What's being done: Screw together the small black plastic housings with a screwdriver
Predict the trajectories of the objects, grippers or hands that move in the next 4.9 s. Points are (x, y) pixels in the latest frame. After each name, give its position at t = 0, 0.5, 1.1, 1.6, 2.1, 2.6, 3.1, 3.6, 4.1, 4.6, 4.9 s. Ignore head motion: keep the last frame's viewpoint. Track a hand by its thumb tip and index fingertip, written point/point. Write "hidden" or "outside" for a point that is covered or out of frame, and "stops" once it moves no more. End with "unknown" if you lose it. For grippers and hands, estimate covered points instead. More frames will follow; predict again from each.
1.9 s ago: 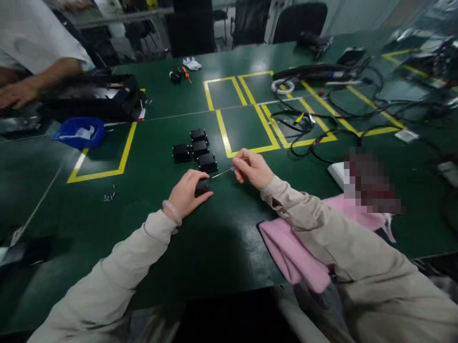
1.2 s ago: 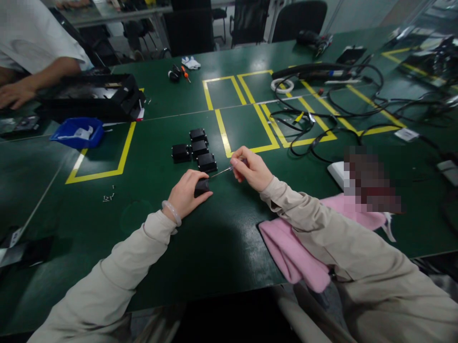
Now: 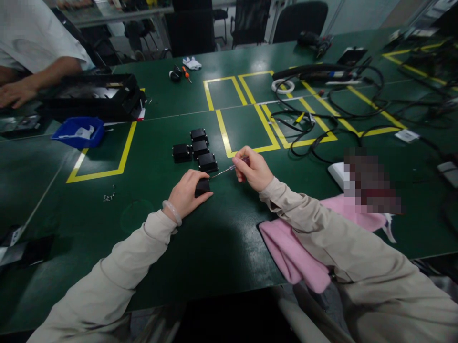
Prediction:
right hand: (230, 157)/(238, 162) (229, 161)/(234, 161) (230, 163)/(228, 164) (231, 161)/(229, 162) (231, 160)/(229, 160) (231, 162)/(228, 157) (231, 160)/(230, 158) (231, 158)/(231, 160) (230, 159)/(232, 157) (232, 157)/(233, 161) (230, 157)/(234, 161)

